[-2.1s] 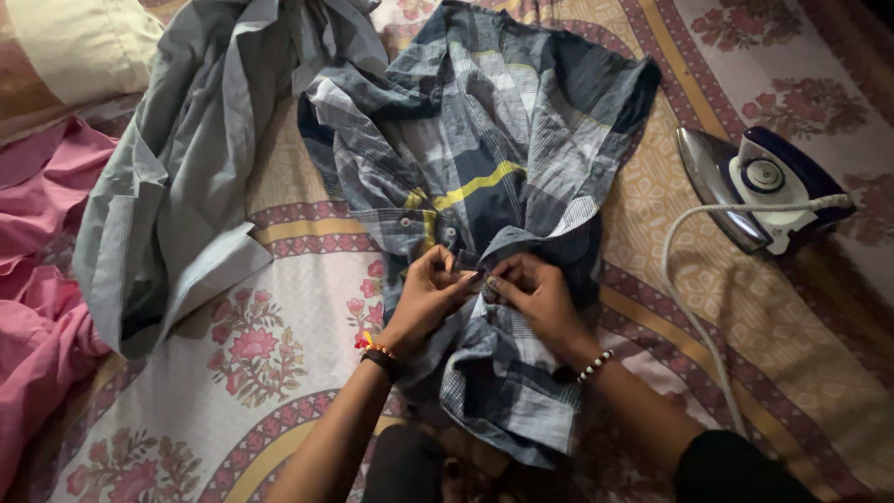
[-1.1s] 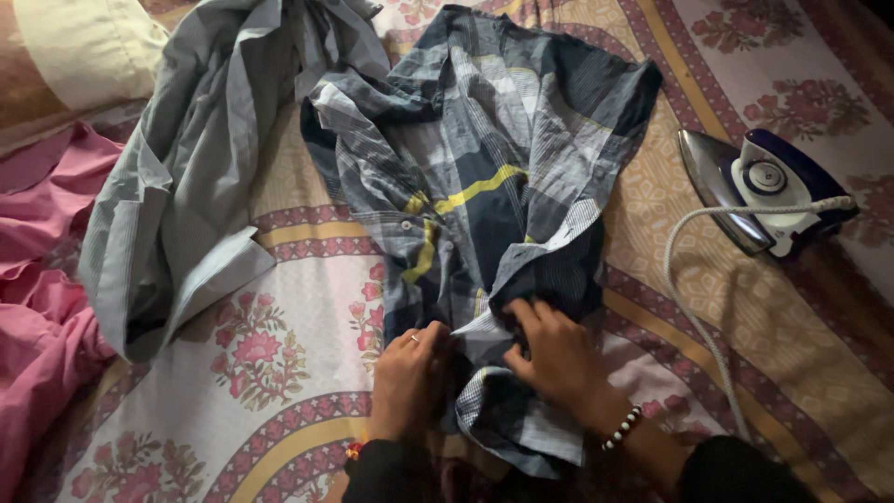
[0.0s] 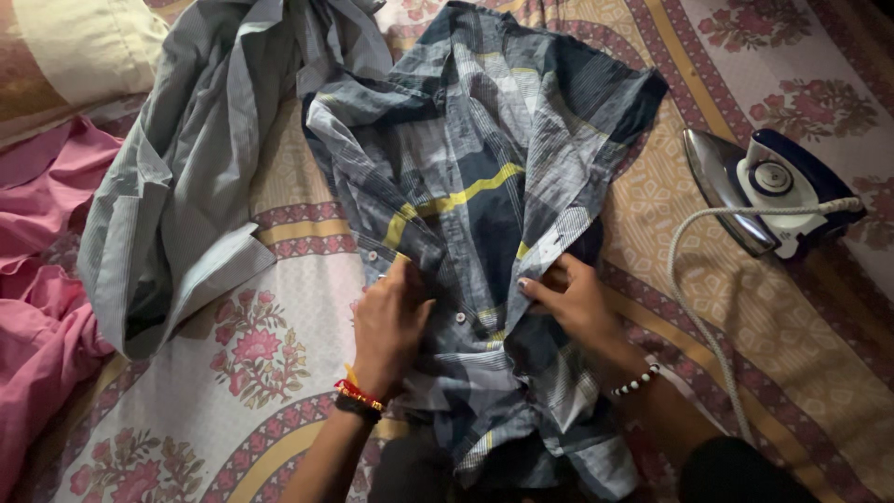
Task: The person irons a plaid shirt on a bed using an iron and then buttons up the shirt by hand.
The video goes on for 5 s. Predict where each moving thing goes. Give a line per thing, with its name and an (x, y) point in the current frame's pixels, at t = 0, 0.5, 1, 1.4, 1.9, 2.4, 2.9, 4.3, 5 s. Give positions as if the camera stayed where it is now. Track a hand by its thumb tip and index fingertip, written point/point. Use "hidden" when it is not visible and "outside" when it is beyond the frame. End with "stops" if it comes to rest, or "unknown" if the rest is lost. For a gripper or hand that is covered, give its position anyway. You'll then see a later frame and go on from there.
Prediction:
left hand: (432, 298)/(414, 278) (419, 280)/(408, 274) (449, 231)/(447, 214) (480, 281)/(479, 266) (466, 295)/(448, 289) (461, 281)/(453, 276) (468, 275)/(468, 266) (468, 284)/(468, 266) (462, 291)/(470, 267)
right hand: (524, 281)/(525, 268) (503, 295)/(499, 287) (503, 294)/(499, 287) (503, 294)/(501, 282) (501, 297)/(502, 289) (501, 283)/(499, 278) (491, 279)/(489, 273) (495, 279)/(489, 270) (488, 288)/(485, 276)

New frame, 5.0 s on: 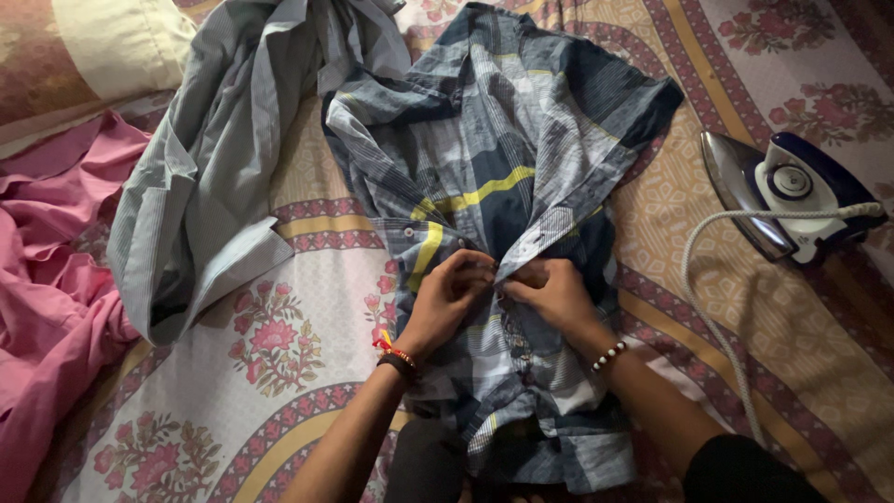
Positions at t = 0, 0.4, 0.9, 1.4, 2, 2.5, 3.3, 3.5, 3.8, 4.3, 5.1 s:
left hand: (482, 288)/(490, 265) (493, 281)/(488, 272) (487, 276)/(481, 277) (485, 277)/(468, 263) (479, 273)/(462, 260) (483, 283)/(465, 267) (478, 281)/(462, 272) (480, 282)/(468, 271) (462, 262)/(450, 261) (449, 244)/(433, 244) (475, 238)/(472, 241)
right hand: (507, 286)/(504, 275) (497, 289)/(512, 281) (497, 287)/(507, 276) (498, 292)/(504, 281) (506, 290)/(507, 278) (502, 289)/(504, 279) (501, 286)/(502, 281) (500, 284)/(498, 279) (513, 253)/(511, 259) (485, 231)/(496, 229) (494, 241)/(495, 235)

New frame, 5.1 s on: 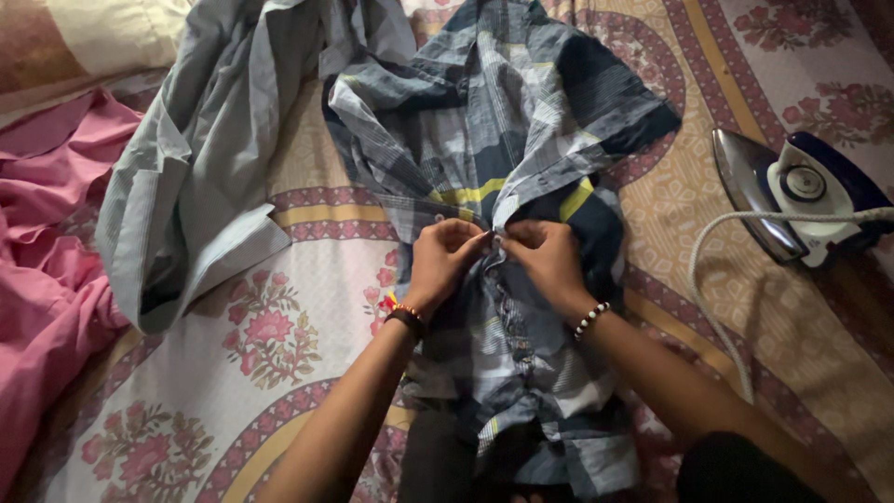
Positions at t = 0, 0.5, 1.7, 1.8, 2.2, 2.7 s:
right hand: (503, 240)/(505, 234) (507, 241)/(507, 235) (494, 248)/(498, 238) (495, 249)/(499, 238) (499, 245)/(497, 242) (528, 220)/(514, 218)

